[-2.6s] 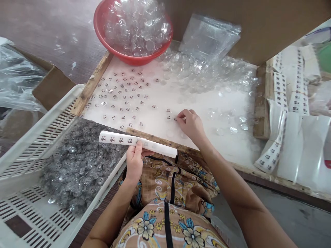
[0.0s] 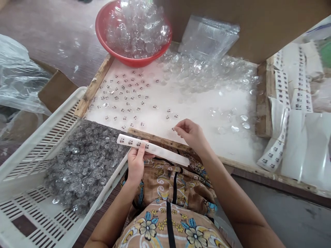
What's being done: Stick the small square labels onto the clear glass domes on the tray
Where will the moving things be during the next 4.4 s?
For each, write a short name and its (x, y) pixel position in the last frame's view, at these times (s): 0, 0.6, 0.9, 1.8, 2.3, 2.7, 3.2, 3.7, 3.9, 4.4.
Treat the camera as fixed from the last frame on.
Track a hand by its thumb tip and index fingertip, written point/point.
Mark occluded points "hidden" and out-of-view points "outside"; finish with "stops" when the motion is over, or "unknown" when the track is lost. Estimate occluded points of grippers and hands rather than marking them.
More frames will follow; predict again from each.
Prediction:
white label backing strip: (153, 149) (153, 148) (154, 148) (153, 148) (160, 149) stops
small square label: (173, 129) (171, 132) (169, 130) (158, 128) stops
small square label: hidden hidden hidden (149, 145) (179, 132) (188, 133) (187, 133) (186, 133) (185, 133) (165, 128)
right hand: (176, 127)/(178, 129) (173, 131)/(173, 132) (170, 130)/(169, 130) (153, 145)/(151, 147) (180, 135)/(181, 136) (189, 132)/(192, 134) (188, 132)/(191, 134) (187, 132)/(190, 134) (187, 132)/(188, 134) (174, 124)/(172, 121)

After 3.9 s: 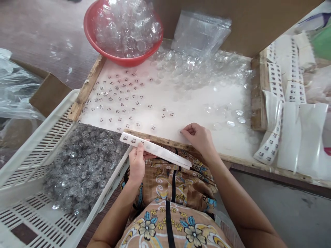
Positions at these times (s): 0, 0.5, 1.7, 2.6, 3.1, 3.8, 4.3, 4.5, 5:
white label backing strip: (155, 149) (155, 149) (148, 141) (159, 148) (164, 148) (164, 151) (165, 150) (165, 150) (169, 150)
small square label: (181, 132) (161, 128) hidden hidden hidden hidden hidden hidden hidden
left hand: (142, 143)/(148, 142) (141, 141)/(146, 140) (156, 145)/(153, 138) (156, 144)/(152, 141) (161, 145)/(158, 144) (167, 145)/(162, 140) (163, 145)/(159, 144) (162, 145)/(159, 144) (168, 146)/(164, 143)
right hand: (182, 131)/(184, 133) (170, 123)/(167, 121) (159, 137)/(158, 141) (195, 115)/(197, 117) (186, 119)/(186, 114) (160, 125)/(159, 129) (185, 105)/(186, 107) (184, 106)/(184, 107) (165, 120)/(164, 116)

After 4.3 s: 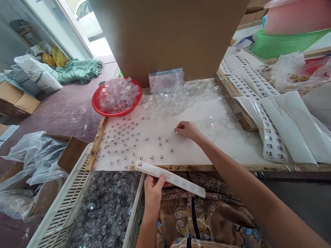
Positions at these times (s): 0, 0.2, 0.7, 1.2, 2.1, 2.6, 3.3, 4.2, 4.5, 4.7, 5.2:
left hand: (165, 174)/(164, 173) (165, 174)/(164, 173) (169, 173)/(167, 171) (171, 176)/(165, 170) (168, 174)/(167, 173) (169, 174)/(167, 173) (172, 177)/(167, 173) (170, 175)/(168, 175) (171, 175)/(168, 174) (171, 175)/(169, 175) (164, 175)/(163, 175)
right hand: (177, 131)/(178, 131) (176, 131)/(177, 132) (162, 149)/(160, 146) (146, 165)/(145, 162) (169, 130)/(162, 129) (163, 138)/(162, 135) (147, 165)/(146, 165) (171, 131)/(172, 132) (170, 132)/(170, 132) (167, 134)/(166, 131) (158, 128)/(155, 128)

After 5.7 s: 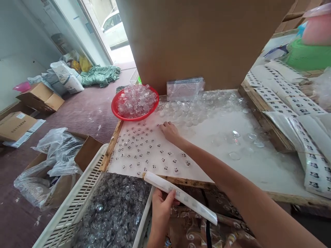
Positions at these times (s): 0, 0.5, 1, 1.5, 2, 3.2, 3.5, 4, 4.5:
white label backing strip: (178, 195) (179, 195) (181, 195) (184, 196) (178, 222) (185, 185) (188, 184) (183, 180) (160, 174)
left hand: (175, 189)/(172, 186) (176, 189)/(173, 188) (179, 189)/(175, 186) (180, 190)/(177, 189) (163, 193)/(162, 192) (186, 183)/(178, 175) (190, 184)/(181, 176) (182, 178)/(174, 173) (174, 172)/(171, 165)
right hand: (164, 130)/(161, 128) (172, 136)/(166, 135) (166, 138)/(165, 136) (171, 151)/(171, 151) (181, 177)/(179, 178) outside outside (288, 144)/(286, 139) (191, 167)/(189, 167)

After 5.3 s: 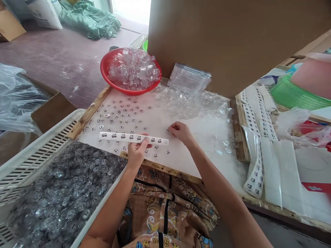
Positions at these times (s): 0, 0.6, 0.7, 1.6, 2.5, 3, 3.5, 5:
right hand: (168, 129)/(170, 130) (168, 135)/(167, 131) (166, 135)/(164, 134) (158, 126)/(160, 128) (153, 135)/(155, 136) (157, 122)/(157, 115) (159, 122)/(158, 114) (158, 125)/(158, 116)

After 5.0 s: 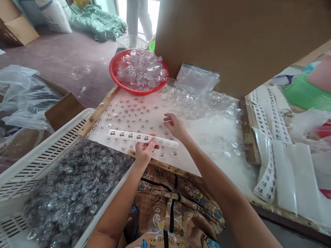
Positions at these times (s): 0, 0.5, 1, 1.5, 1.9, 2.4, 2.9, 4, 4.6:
white label backing strip: (143, 138) (140, 142) (116, 158) (118, 158) (129, 160) (125, 159) (149, 142) (158, 137) (157, 137)
left hand: (157, 138)/(156, 136) (151, 140)/(150, 138) (126, 156)/(125, 150) (127, 157)/(126, 151) (131, 158)/(132, 152) (128, 157)/(128, 152) (159, 142)/(157, 140) (170, 141)/(166, 139) (169, 141)/(166, 139)
right hand: (165, 124)/(164, 115) (150, 148)/(149, 128) unknown

